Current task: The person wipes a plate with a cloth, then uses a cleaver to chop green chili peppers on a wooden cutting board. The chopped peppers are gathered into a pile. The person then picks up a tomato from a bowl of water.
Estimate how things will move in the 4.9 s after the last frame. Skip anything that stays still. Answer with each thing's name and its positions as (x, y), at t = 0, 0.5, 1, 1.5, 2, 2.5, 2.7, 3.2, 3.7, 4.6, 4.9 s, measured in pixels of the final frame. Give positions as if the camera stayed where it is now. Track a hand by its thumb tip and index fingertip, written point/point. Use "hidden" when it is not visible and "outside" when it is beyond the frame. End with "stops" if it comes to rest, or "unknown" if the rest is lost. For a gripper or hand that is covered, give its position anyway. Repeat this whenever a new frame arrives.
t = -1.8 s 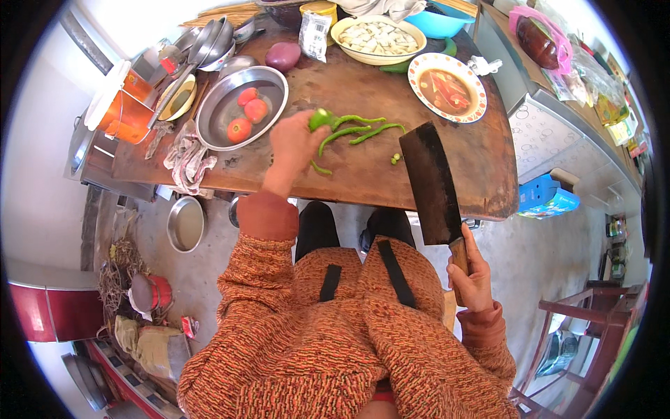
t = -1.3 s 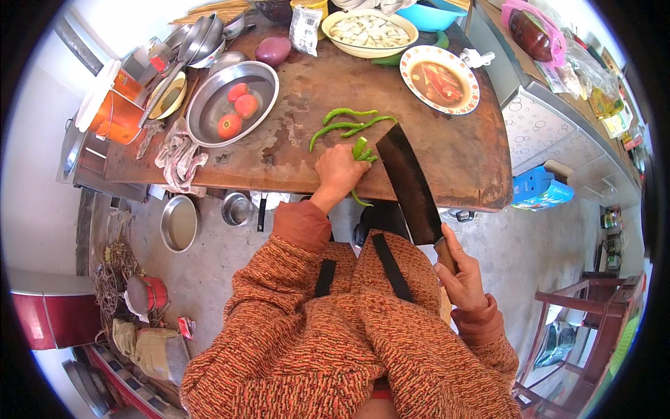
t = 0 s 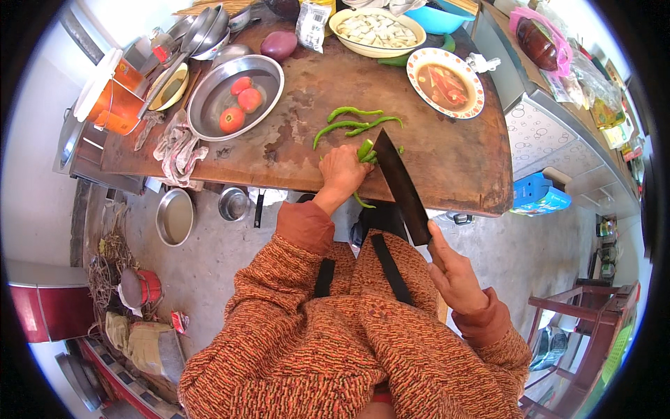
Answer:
cleaver with wooden handle: (405, 195) (428, 184) (442, 179) (434, 181) (428, 187) (412, 182) (409, 186) (394, 171) (425, 157) (399, 176) (401, 168)
bunch of green chili peppers: (362, 159) (305, 115) (291, 128) stops
green chili pepper: (372, 124) (372, 124) (372, 124) (362, 160) (369, 156) (379, 166) (378, 167) (371, 162) (355, 130) (365, 156) (364, 157)
green chili pepper: (335, 125) (335, 125) (335, 125) (335, 125) (335, 125) (335, 125) (335, 125) (335, 125) (353, 123) (367, 150) (368, 149)
left hand: (369, 167)/(358, 160) (316, 123)/(305, 112) (359, 135)/(356, 127) (352, 142)/(353, 142) (371, 163)/(370, 151) (369, 174)/(368, 164) (368, 174)/(369, 164) (363, 172)/(361, 161) (351, 139)/(345, 132) (360, 164)/(356, 160) (361, 165)/(356, 160)
right hand: (434, 268)/(434, 222) (450, 253)/(457, 210) (453, 256)/(466, 214) (448, 260)/(461, 218) (447, 263)/(457, 221) (439, 259)/(445, 214) (436, 259)/(442, 215) (431, 234)/(426, 194) (448, 236)/(455, 193) (434, 245)/(432, 205) (438, 240)/(436, 197)

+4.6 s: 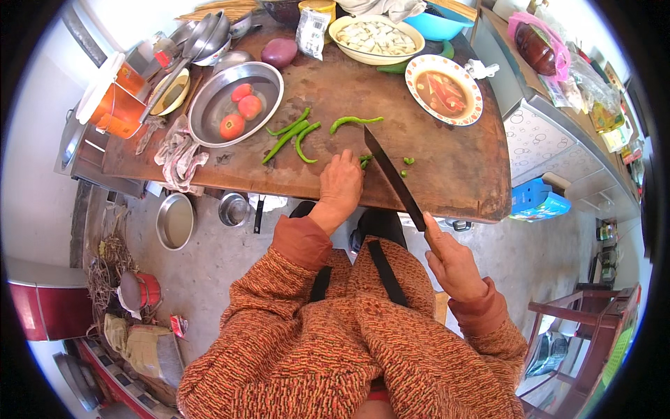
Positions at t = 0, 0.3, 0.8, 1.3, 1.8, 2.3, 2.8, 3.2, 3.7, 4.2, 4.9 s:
cleaver with wooden handle: (397, 183) (398, 176) (395, 177) (426, 170) (433, 171) (426, 184) (406, 191) (403, 184) (476, 165) (506, 170) (518, 173)
green chili pepper: (362, 164) (362, 165) (362, 164) (341, 137) stops
green chili pepper: (364, 158) (365, 158) (364, 157) (348, 141) (332, 125) stops
green chili pepper: (353, 119) (353, 119) (353, 119) (357, 122) (361, 106) (370, 191) (370, 190) (365, 185) (359, 159) stops
left hand: (358, 171)/(354, 168) (360, 172)/(355, 168) (358, 170)/(353, 166) (354, 125)/(349, 115) (349, 103)/(350, 95) (374, 176)/(374, 175) (372, 178)/(372, 177) (367, 172)/(367, 169) (348, 145)/(358, 130) (384, 161)/(385, 152) (421, 176)/(414, 173)
right hand: (432, 252)/(430, 213) (435, 247)/(434, 205) (429, 241)/(428, 200) (446, 245)/(458, 201) (446, 250)/(463, 207) (445, 264)/(456, 220) (433, 262)/(436, 223) (428, 252)/(434, 207) (476, 244)/(493, 206) (497, 252)/(517, 215) (501, 255)/(526, 220)

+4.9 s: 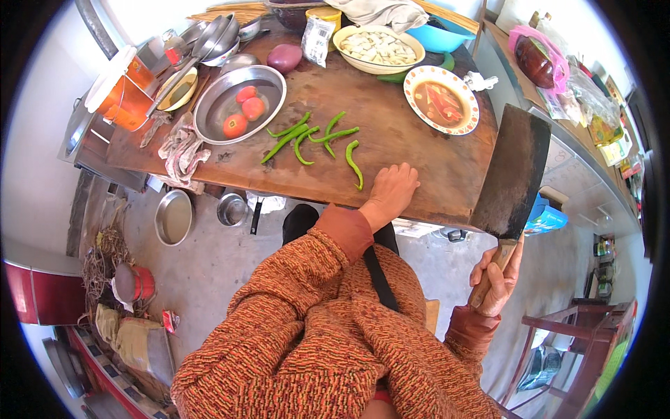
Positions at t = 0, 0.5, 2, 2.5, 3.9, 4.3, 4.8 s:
cleaver with wooden handle: (511, 182) (520, 192) (500, 165) (484, 151) (471, 172) (482, 183) (442, 180)
green chili pepper: (335, 135) (335, 135) (335, 135) (335, 135) (350, 133) (358, 130) (388, 160)
green chili pepper: (329, 131) (329, 131) (329, 131) (329, 131) (337, 122) (344, 117) (382, 164)
green chili pepper: (353, 164) (353, 164) (353, 164) (353, 164) (353, 164) (353, 161) (369, 163)
chili stem trimmings: (406, 178) (400, 202) (312, 216) hidden hidden hidden hidden
left hand: (417, 184)/(410, 180) (409, 209)/(394, 207) (353, 208)/(342, 208) (216, 237)/(229, 237) (348, 149)/(340, 142) (356, 141)/(351, 134) (380, 164)/(384, 162)
right hand: (491, 263)/(519, 230) (498, 267)/(525, 234) (493, 252)/(514, 212) (487, 252)/(510, 205) (465, 260)/(478, 230) (468, 268)/(483, 237) (446, 257)/(460, 220)

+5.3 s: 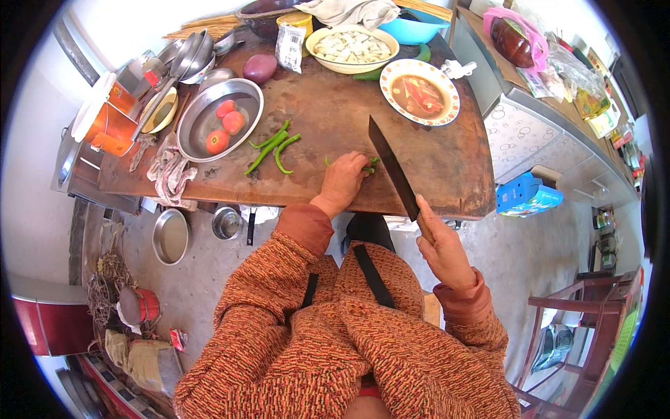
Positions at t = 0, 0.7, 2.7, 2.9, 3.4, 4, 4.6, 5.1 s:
cleaver with wooden handle: (396, 173) (395, 177) (379, 175) (387, 171) (375, 176) (375, 177) (375, 164) (359, 171)
green chili pepper: (370, 161) (366, 169) (365, 171) (366, 170) (364, 173) (363, 172) (359, 169) (356, 171)
green chili pepper: (340, 167) (335, 169) (332, 173) (332, 171) (330, 174) (329, 176) (324, 178) (321, 180)
left hand: (365, 173)/(367, 165) (362, 174)/(366, 167) (360, 173)/(363, 168) (361, 173)/(362, 168) (360, 173)/(362, 167) (358, 174)/(359, 170) (357, 173)/(356, 170) (353, 174)/(353, 174)
right hand: (422, 240)/(420, 197) (427, 243)/(424, 201) (415, 234)/(409, 193) (426, 231)/(418, 189) (418, 240)/(406, 199) (419, 244)/(408, 200) (421, 228)/(408, 184) (405, 230)/(393, 190)

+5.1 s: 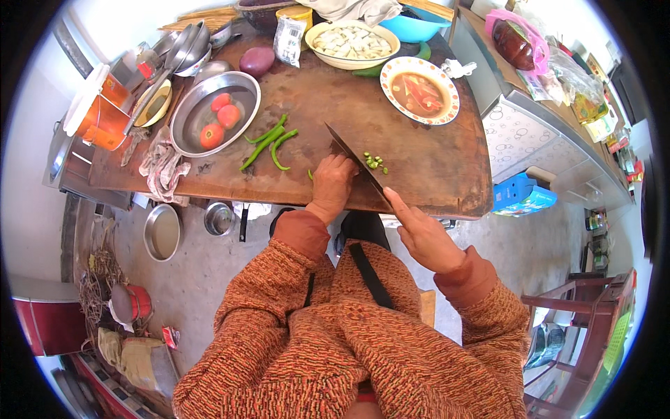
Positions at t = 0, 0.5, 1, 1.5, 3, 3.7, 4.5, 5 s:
cleaver with wooden handle: (359, 168) (368, 172) (353, 159) (378, 167) (373, 152) (365, 154) (364, 154) (349, 163)
right hand: (405, 229)/(393, 188) (417, 235)/(405, 190) (398, 223)/(386, 181) (423, 228)/(412, 184) (421, 207)/(406, 167) (407, 209)/(396, 168) (410, 206)/(396, 165) (398, 221)/(382, 179)

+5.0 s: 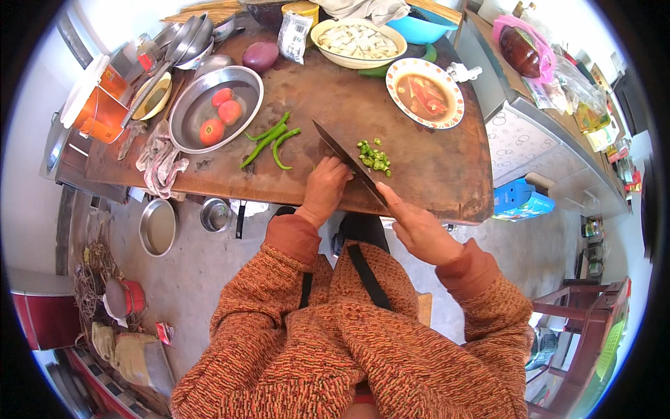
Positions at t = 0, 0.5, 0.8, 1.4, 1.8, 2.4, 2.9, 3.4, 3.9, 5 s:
cleaver with wooden handle: (352, 164) (363, 163) (355, 173) (363, 160) (358, 174) (340, 158) (346, 169) (356, 168) (344, 163) (366, 156)
right hand: (399, 225)/(385, 182) (414, 222)/(400, 176) (405, 232)/(389, 186) (409, 220)/(396, 173) (409, 233)/(394, 188) (391, 223)/(379, 182) (403, 233)/(383, 192) (408, 222)/(392, 180) (397, 215)/(379, 178) (409, 218)/(399, 170)

